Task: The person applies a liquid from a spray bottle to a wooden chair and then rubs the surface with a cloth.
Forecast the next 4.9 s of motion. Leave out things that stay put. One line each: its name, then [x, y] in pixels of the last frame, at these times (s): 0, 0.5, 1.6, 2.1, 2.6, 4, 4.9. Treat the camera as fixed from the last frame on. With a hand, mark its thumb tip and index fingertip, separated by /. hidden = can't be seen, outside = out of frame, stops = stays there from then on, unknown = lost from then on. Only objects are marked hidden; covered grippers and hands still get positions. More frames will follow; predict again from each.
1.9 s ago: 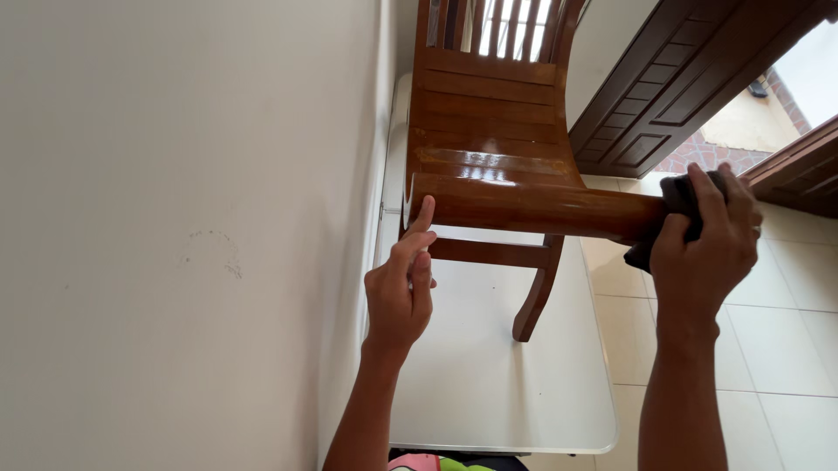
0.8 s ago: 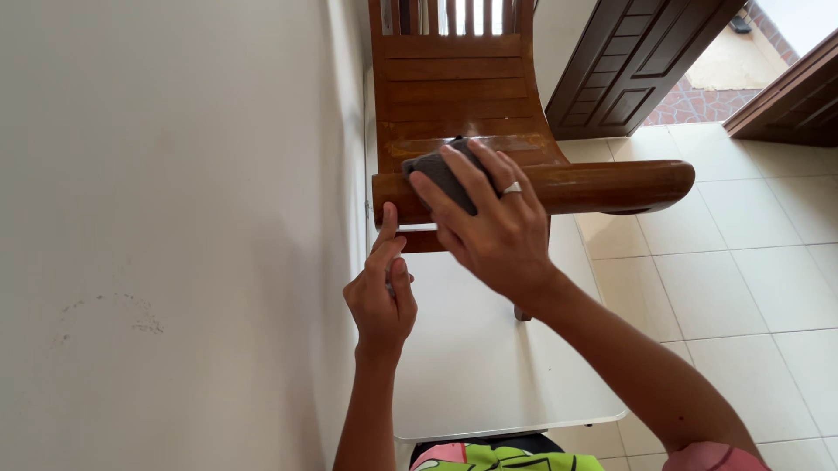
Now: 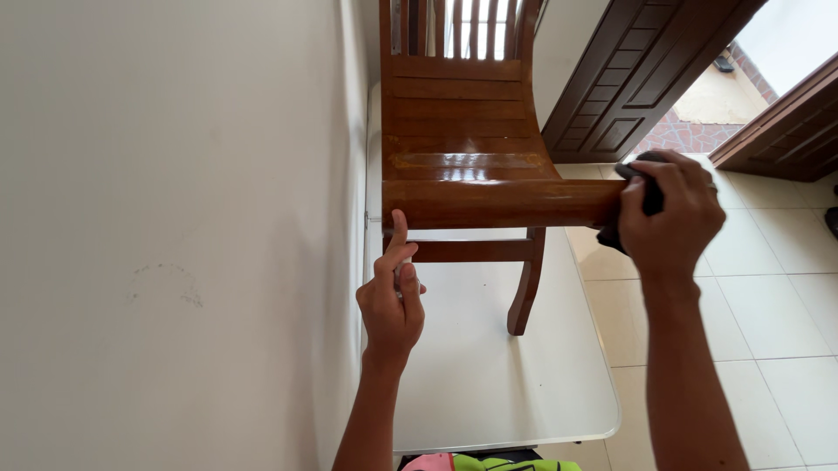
small clear spray bottle with white nozzle: [399, 280] [415, 283] [554, 257] [630, 178] [616, 176] [469, 155] [432, 154]
dark grey cleaning cloth: [638, 196] [487, 176] [680, 202] [611, 259] [625, 276] [646, 203] [515, 194]
left hand: [407, 259]/[411, 253] [411, 259]/[411, 250] [543, 231]/[529, 212] [648, 98]/[651, 109] [639, 94]/[643, 110] [472, 69]/[491, 79] [411, 68]/[445, 64]
right hand: [648, 181]/[642, 171] [467, 200]/[462, 170] [670, 216]/[671, 185] [618, 260]/[618, 236] [622, 301]/[623, 285] [551, 157]/[553, 137] [490, 197]/[498, 161]

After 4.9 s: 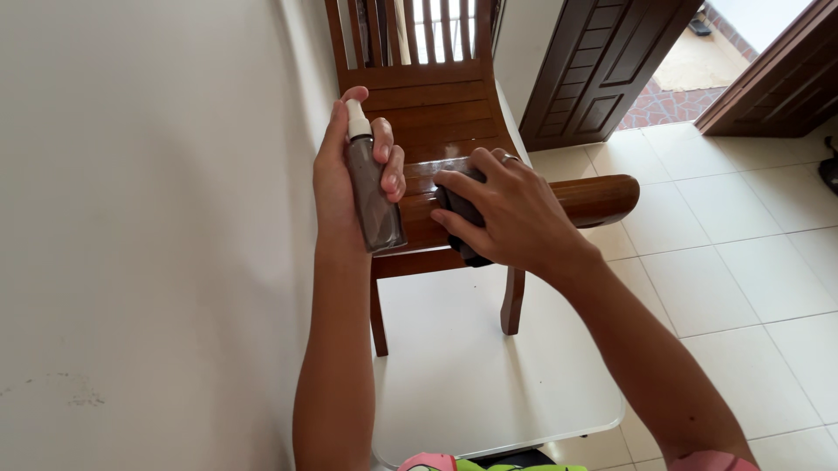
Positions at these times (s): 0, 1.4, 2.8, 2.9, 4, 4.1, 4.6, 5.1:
small clear spray bottle with white nozzle: [372, 183] [396, 196] [363, 192] [369, 194] [496, 268] [500, 269] [435, 268] [408, 215]
dark grey cleaning cloth: [463, 212] [621, 202] [428, 198] [431, 199] [573, 195] [574, 194] [512, 203] [424, 192]
left hand: [335, 103]/[371, 92] [380, 108]/[413, 115] [325, 114]/[354, 102] [325, 111]/[361, 102] [519, 217]/[519, 230] [511, 216]/[518, 219] [385, 208]/[429, 204] [364, 157]/[394, 153]
right hand: [438, 219]/[444, 180] [629, 175]/[619, 166] [408, 215]/[413, 194] [414, 218]/[419, 198] [571, 179]/[561, 172] [572, 180]/[562, 170] [512, 191]/[504, 175] [410, 219]/[405, 177]

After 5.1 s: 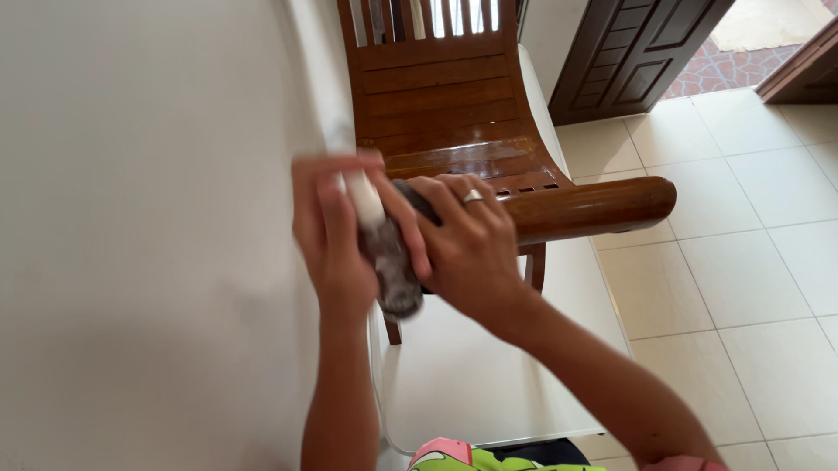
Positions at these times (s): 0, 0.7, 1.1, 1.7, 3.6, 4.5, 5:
small clear spray bottle with white nozzle: [382, 251] [331, 229] [330, 229] [336, 227] [513, 180] [556, 158] [638, 113]
dark grey cleaning cloth: [416, 207] [577, 216] [515, 216] [543, 226] [664, 198] [640, 192] [576, 153]
left hand: [325, 189]/[370, 175] [265, 149]/[305, 128] [266, 147]/[308, 128] [277, 141]/[322, 126] [484, 137]/[501, 145] [512, 108]/[546, 129] [611, 52]/[572, 64]
right hand: [401, 236]/[393, 191] [561, 176]/[547, 178] [408, 200]/[418, 202] [526, 200]/[526, 174] [649, 174]/[648, 148] [624, 176]/[605, 172] [578, 152]/[566, 151]

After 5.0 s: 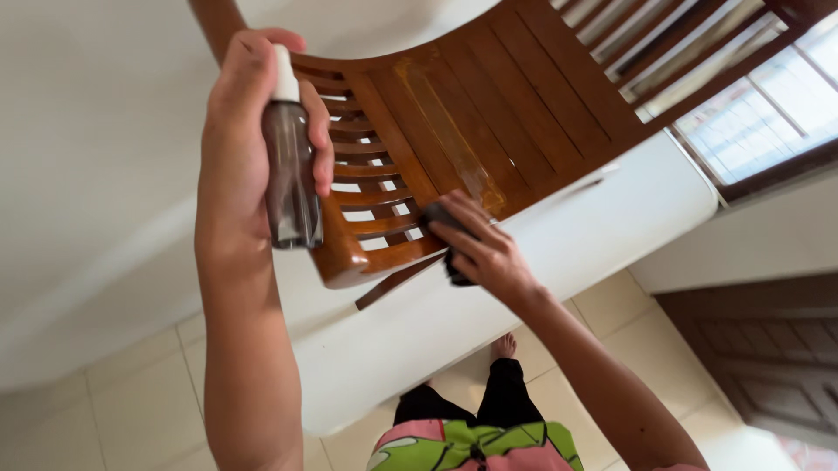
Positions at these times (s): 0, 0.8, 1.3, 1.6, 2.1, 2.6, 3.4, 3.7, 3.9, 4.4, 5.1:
small clear spray bottle with white nozzle: [291, 157] [472, 193] [440, 175] [436, 176] [435, 173] [440, 174] [448, 173] [453, 178] [461, 180] [470, 187] [449, 188]
dark grey cleaning cloth: [452, 239] [574, 175] [468, 163] [406, 87] [402, 63] [461, 137] [446, 79] [436, 56] [442, 58] [487, 109] [509, 150]
left hand: [245, 34]/[295, 44] [449, 128]/[449, 126] [383, 143]/[397, 132] [382, 146]/[397, 135] [386, 142]/[399, 133] [390, 139]/[403, 130] [405, 135]/[412, 129] [420, 131]/[423, 128] [428, 129]/[433, 129] [443, 128]/[448, 133] [398, 146]/[418, 135]
right hand: [462, 246]/[439, 221] [576, 166]/[561, 151] [470, 168]/[447, 148] [405, 84]/[385, 66] [393, 42]/[385, 33] [459, 167]/[441, 116] [448, 79]/[425, 51] [432, 49]/[417, 25] [440, 56]/[431, 23] [488, 104]/[476, 77] [512, 151]/[495, 126]

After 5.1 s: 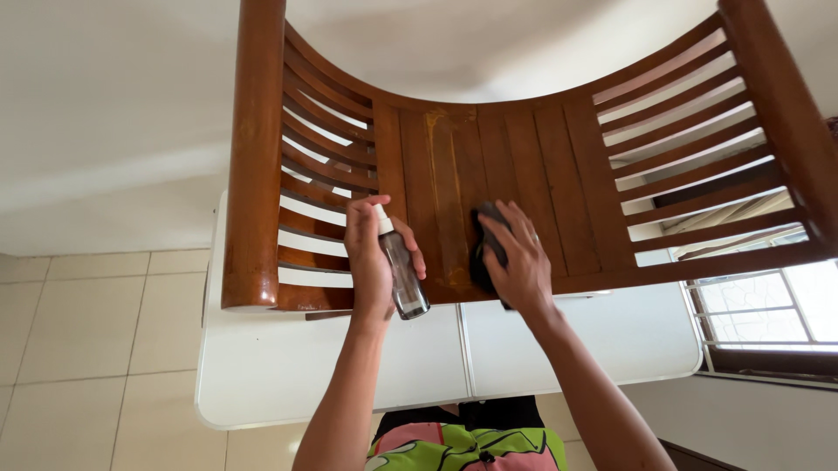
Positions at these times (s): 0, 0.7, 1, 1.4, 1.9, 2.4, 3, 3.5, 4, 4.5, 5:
small clear spray bottle with white nozzle: [399, 266] [390, 247] [388, 236] [387, 237] [385, 245] [388, 251] [395, 247] [400, 248] [458, 262] stops
dark grey cleaning cloth: [488, 246] [437, 275] [421, 215] [400, 110] [388, 173] [436, 277] [410, 124] [441, 163] [479, 269] [466, 168] [498, 124]
left hand: [365, 206]/[393, 202] [348, 199]/[376, 191] [348, 198]/[376, 191] [348, 201]/[376, 192] [342, 204]/[368, 193] [342, 206]/[371, 194] [360, 198]/[384, 193] [367, 193]/[391, 190] [423, 215]/[439, 210] [424, 215]/[445, 211] [430, 210]/[452, 209]
right hand: [491, 248]/[484, 218] [445, 293]/[428, 259] [435, 228]/[406, 184] [402, 102]/[379, 68] [402, 189]/[373, 142] [436, 292]/[414, 260] [415, 116]/[397, 79] [447, 155]/[434, 125] [471, 281]/[463, 249] [472, 167]/[456, 132] [501, 117]/[490, 89]

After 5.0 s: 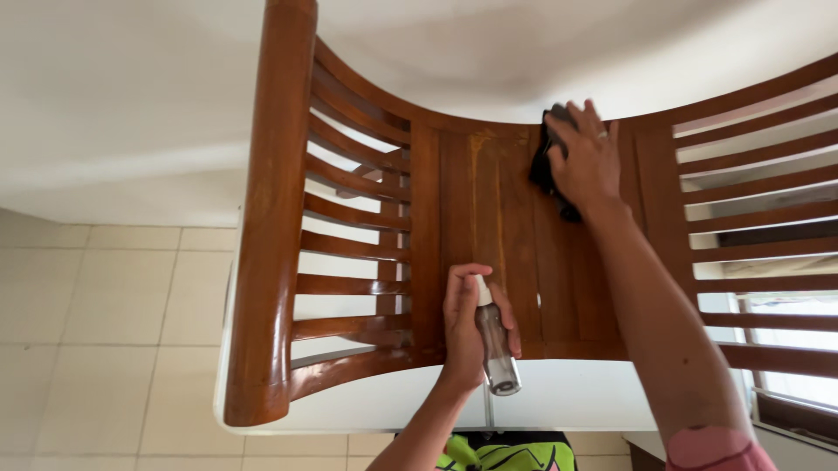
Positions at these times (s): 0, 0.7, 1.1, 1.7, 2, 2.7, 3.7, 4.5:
dark grey cleaning cloth: [553, 160] [601, 363] [583, 261] [593, 149] [589, 193] [654, 334] [506, 208] [525, 242]
left hand: [468, 276]/[492, 276] [495, 284]/[515, 284] [489, 282]/[508, 282] [482, 279]/[503, 278] [482, 279]/[505, 280] [472, 278]/[496, 280] stops
right hand: [557, 151]/[548, 118] [606, 368]/[587, 322] [585, 265]/[568, 222] [589, 137]/[589, 106] [595, 189]/[603, 151] [651, 336]/[650, 289] [508, 206]/[504, 165] outside

